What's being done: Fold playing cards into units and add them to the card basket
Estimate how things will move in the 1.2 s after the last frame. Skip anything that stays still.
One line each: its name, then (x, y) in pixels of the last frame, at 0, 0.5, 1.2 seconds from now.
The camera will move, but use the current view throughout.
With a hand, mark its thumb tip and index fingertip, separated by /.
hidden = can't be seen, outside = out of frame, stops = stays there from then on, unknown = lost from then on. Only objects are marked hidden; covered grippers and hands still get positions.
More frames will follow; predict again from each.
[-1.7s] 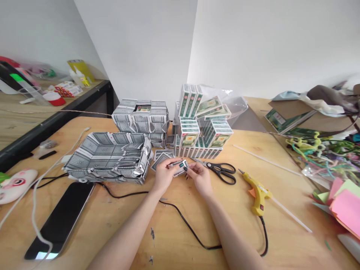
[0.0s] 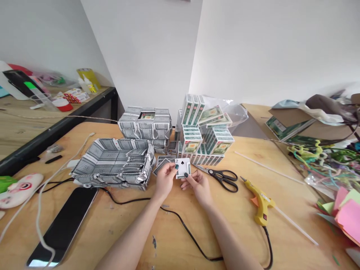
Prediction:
two of spades playing card: (183, 168) (185, 172) (183, 176)
right hand: (188, 175)/(191, 178) (188, 174)/(186, 172) (189, 175)/(188, 176)

